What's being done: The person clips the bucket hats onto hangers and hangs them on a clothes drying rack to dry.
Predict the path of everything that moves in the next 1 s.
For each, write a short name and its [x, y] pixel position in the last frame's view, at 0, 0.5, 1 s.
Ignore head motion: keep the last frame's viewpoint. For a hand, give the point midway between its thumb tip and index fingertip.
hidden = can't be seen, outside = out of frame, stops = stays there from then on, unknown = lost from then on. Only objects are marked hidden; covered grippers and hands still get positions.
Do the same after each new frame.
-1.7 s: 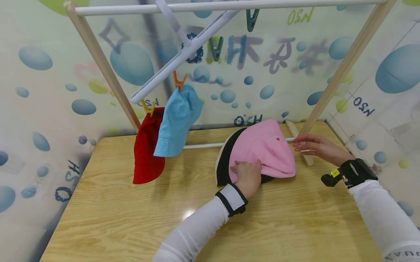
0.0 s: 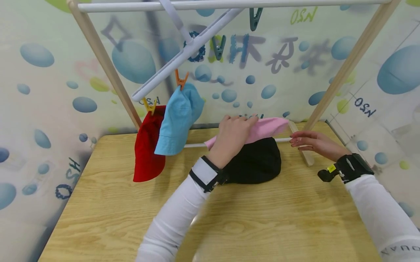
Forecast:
pink bucket hat: [257, 130] [235, 123] [226, 122]
left hand: [248, 121] [224, 107] [210, 105]
right hand: [292, 138] [282, 131] [264, 105]

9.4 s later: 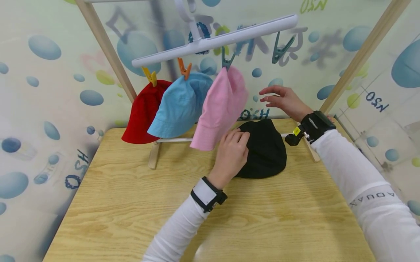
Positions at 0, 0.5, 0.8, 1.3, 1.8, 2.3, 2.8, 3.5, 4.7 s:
black bucket hat: [260, 149] [260, 149] [260, 149] [260, 149] [255, 149] [254, 148] [253, 148] [246, 149] [243, 153]
left hand: [244, 139] [245, 144] [248, 150] [248, 161] [253, 167] [255, 172] [252, 169] [246, 170] [232, 164]
right hand: [260, 95] [260, 98] [260, 99] [261, 102] [260, 104] [259, 108] [259, 110] [260, 112] [262, 111]

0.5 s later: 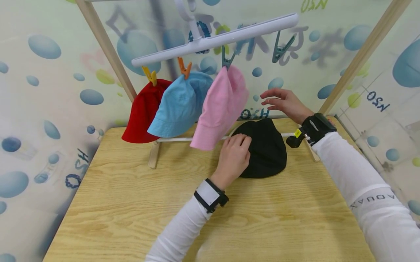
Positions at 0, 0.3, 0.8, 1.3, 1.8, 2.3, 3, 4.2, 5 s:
black bucket hat: [258, 148] [258, 148] [258, 148] [255, 148] [254, 148] [253, 147] [246, 148] [243, 153] [243, 153]
left hand: [245, 144] [248, 149] [248, 160] [253, 167] [255, 172] [252, 168] [246, 170] [233, 163] [236, 161]
right hand: [260, 98] [261, 99] [261, 101] [261, 104] [259, 107] [260, 109] [260, 111] [263, 111] [267, 96]

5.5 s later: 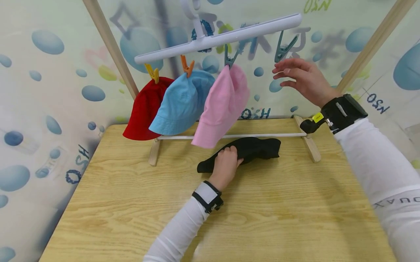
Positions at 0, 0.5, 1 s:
left hand: [235, 158] [235, 155] [236, 149]
right hand: [278, 69] [287, 42] [280, 37]

